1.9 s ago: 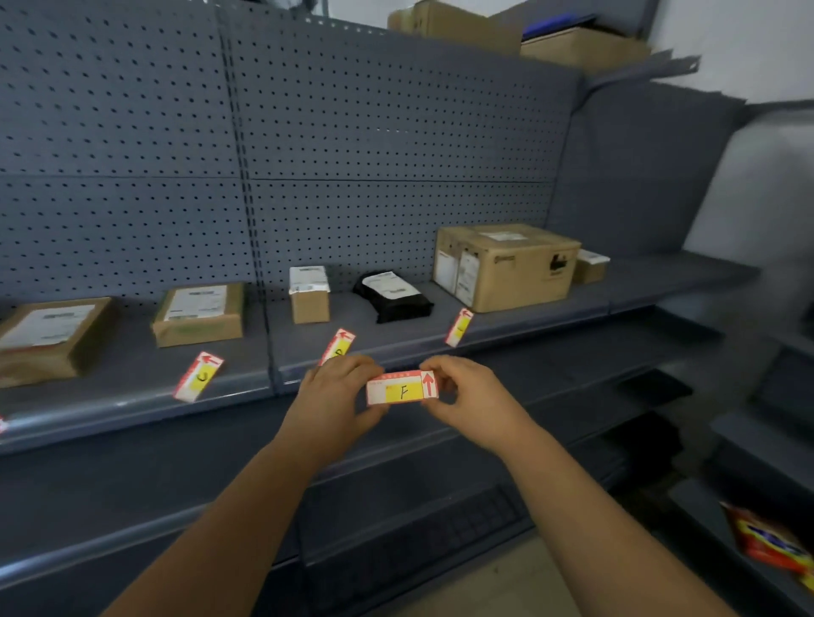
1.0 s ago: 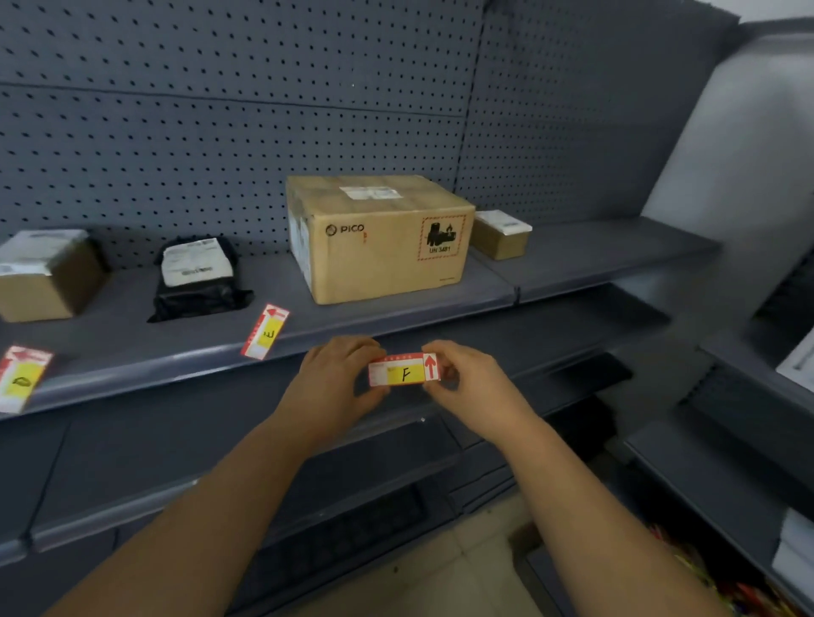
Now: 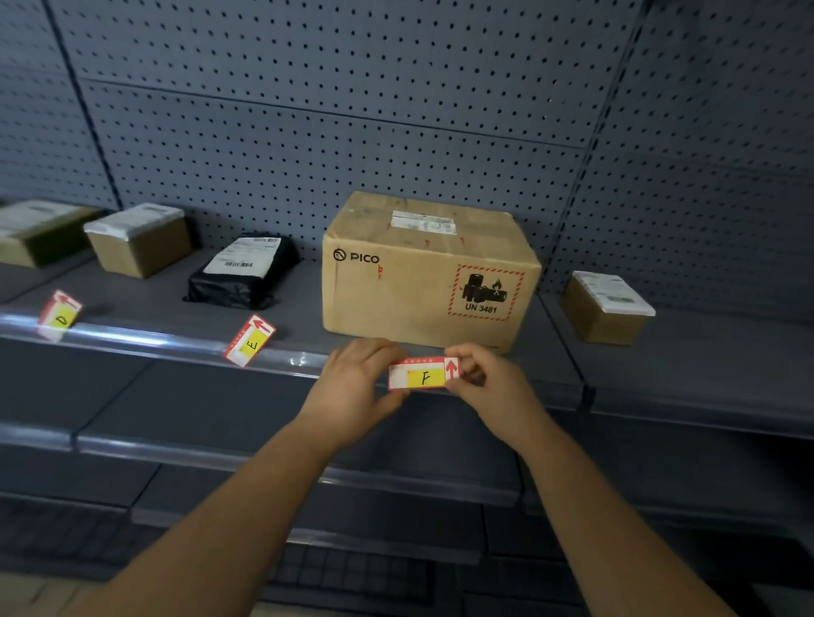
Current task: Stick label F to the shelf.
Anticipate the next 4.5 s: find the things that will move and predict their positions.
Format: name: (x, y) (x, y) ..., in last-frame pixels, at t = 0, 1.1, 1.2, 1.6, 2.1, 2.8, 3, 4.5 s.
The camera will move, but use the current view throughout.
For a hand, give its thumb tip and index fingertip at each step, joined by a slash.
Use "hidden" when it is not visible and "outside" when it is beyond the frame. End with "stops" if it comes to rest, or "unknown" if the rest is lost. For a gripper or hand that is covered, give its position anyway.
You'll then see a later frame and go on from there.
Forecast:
red and yellow label F: (424, 374) (453, 349) (450, 350) (451, 350) (453, 359) (457, 357) (457, 356) (429, 371)
right hand: (447, 381)/(440, 355) (476, 359)/(470, 336) (472, 359)/(467, 337) (474, 358)/(466, 335) (474, 367)/(468, 344) (477, 364)/(471, 342) (476, 364)/(470, 342) (451, 367)/(436, 357)

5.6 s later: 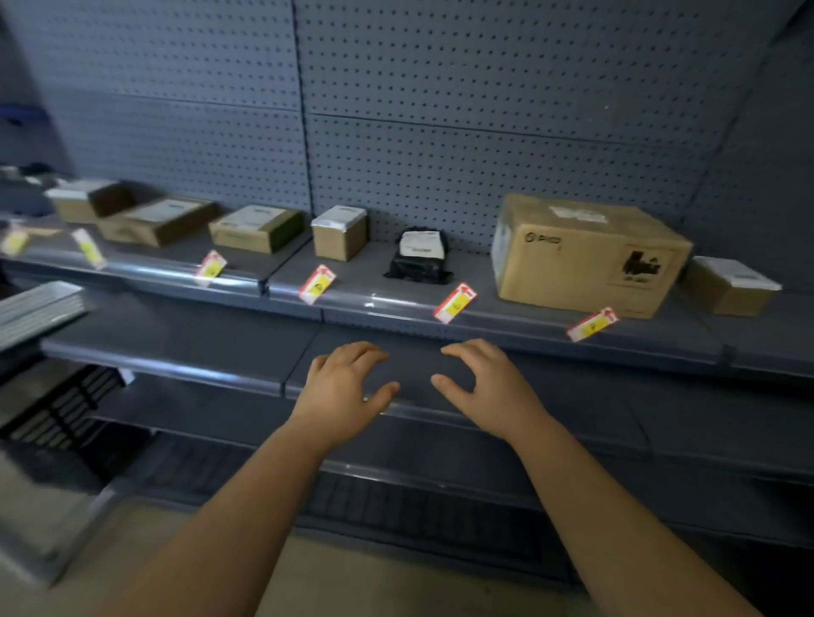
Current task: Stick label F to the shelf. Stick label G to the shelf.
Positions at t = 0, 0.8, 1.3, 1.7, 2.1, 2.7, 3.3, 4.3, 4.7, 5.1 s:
red and yellow label G: (41, 232) (41, 232) (41, 232) (41, 232) (41, 232) (41, 232) (41, 232) (24, 215) (12, 203) outside
left hand: (396, 383)/(386, 356) outside outside outside outside outside outside/(16, 201) outside/(2, 189) outside outside
right hand: (435, 374)/(442, 346) (33, 299)/(39, 276) outside outside outside outside/(14, 194) (26, 217)/(49, 208) (31, 208)/(26, 203) (15, 195)/(10, 188) outside

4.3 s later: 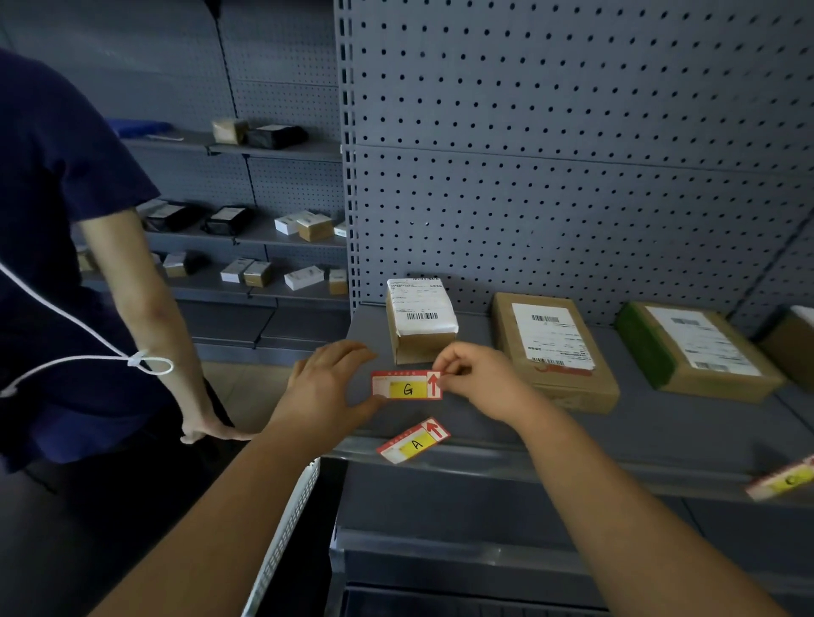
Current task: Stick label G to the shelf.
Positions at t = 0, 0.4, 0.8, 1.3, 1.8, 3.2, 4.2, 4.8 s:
red and yellow label G: (407, 385) (455, 394) (528, 449) (721, 603) outside outside outside outside
left hand: (382, 392)/(375, 347) (438, 414)/(429, 364) (504, 479)/(502, 422) outside/(671, 545) outside outside outside outside
right hand: (437, 380)/(433, 374) (496, 392)/(492, 383) (568, 484)/(565, 441) outside outside outside outside outside

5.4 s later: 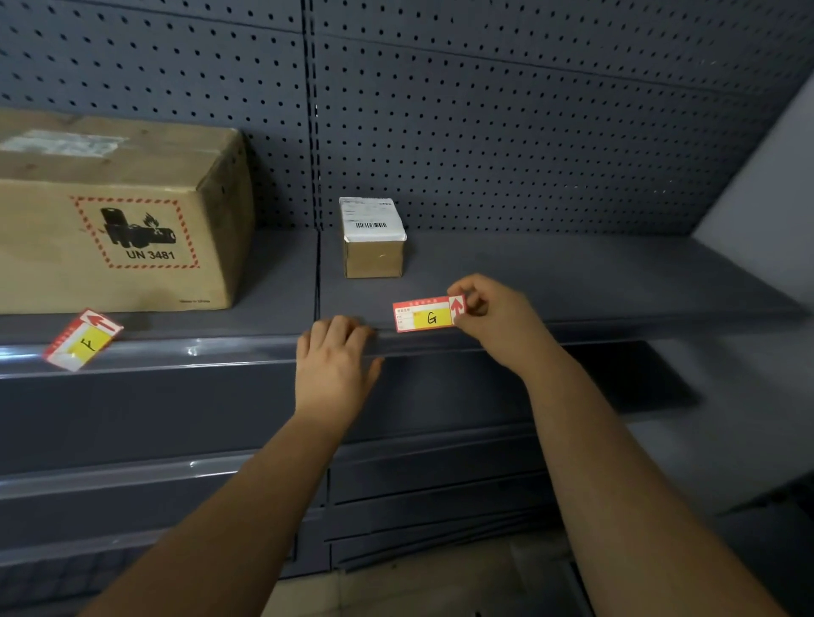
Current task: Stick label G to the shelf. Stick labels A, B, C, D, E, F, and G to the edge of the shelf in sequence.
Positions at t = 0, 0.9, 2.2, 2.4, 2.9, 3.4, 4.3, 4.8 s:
red and yellow label G: (430, 314) (421, 312) (366, 344) (366, 344) hidden hidden hidden hidden
left hand: (375, 361)/(365, 336) (395, 354)/(371, 341) outside/(36, 423) outside unknown
right hand: (455, 315)/(447, 296) (450, 309)/(435, 293) (99, 482)/(161, 400) outside outside unknown

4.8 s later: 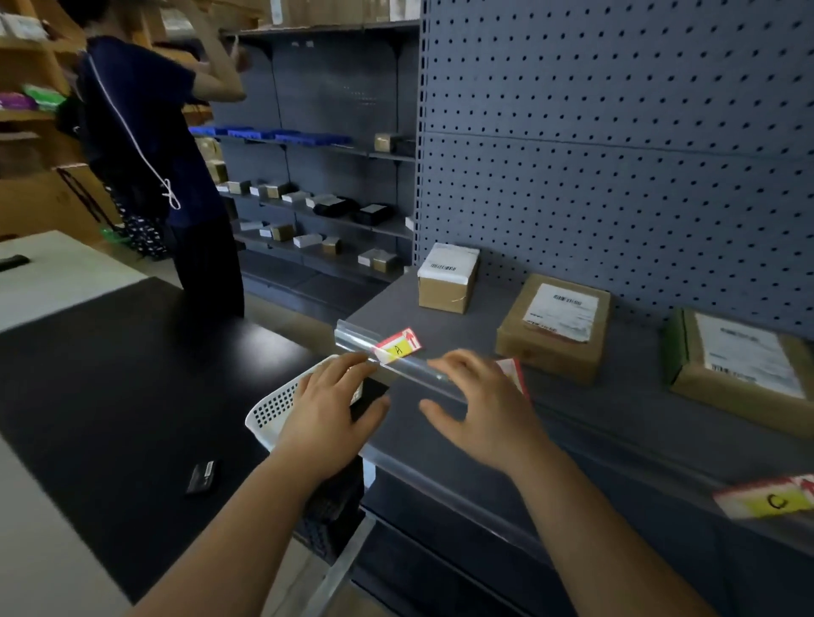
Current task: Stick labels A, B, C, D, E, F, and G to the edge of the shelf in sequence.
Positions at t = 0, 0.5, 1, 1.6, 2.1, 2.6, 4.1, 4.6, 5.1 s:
red and yellow label A: (397, 347) (397, 347) (395, 347) (404, 356) (407, 364) (408, 365) (405, 365) (409, 368) (393, 359)
left hand: (387, 397)/(380, 364) (365, 360)/(370, 338) (365, 352)/(373, 337) (382, 361)/(386, 343) (384, 366)/(388, 348) (389, 369)/(395, 350) (383, 371)/(392, 352) (398, 372)/(409, 358) (411, 373)/(415, 357)
right hand: (425, 400)/(429, 364) (397, 365)/(409, 339) (388, 354)/(403, 317) (405, 367)/(416, 338) (413, 391)/(424, 358) (411, 392)/(422, 360) (401, 393)/(416, 360) (488, 411)/(505, 393) (494, 394)/(514, 370)

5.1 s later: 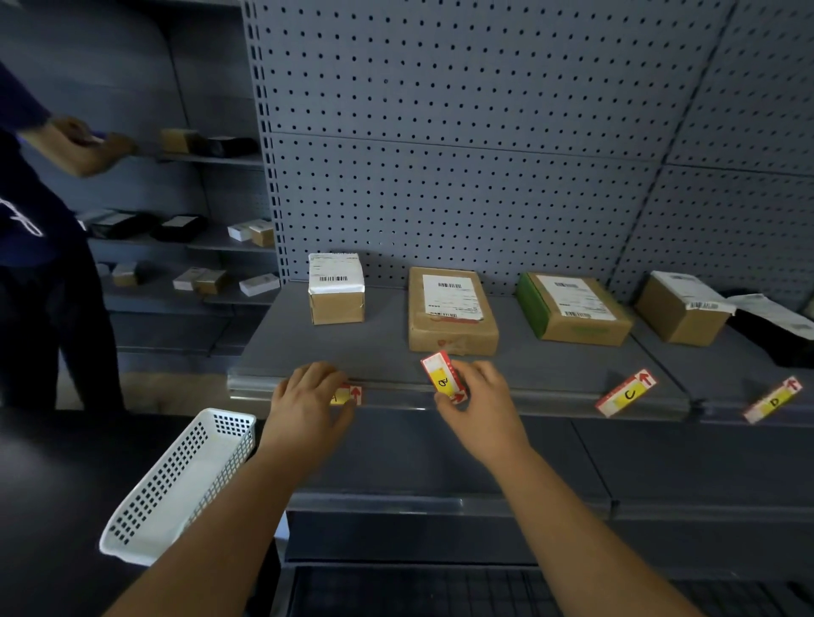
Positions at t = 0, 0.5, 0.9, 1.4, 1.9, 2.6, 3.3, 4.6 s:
red and yellow label B: (444, 378) (411, 393) (415, 396) (416, 396) (416, 398) (418, 397) (419, 397) (445, 398)
left hand: (351, 401)/(344, 382) (357, 415)/(358, 390) (386, 419)/(388, 390) (397, 415)/(398, 383) (397, 411)/(397, 388) (395, 419)/(400, 390) (398, 409)/(399, 385) (428, 408)/(424, 391)
right hand: (438, 391)/(446, 363) (412, 426)/(410, 376) (426, 422)/(428, 380) (427, 422)/(425, 384) (427, 423)/(426, 385) (432, 424)/(431, 382) (445, 391)/(441, 385) (476, 383)/(474, 385)

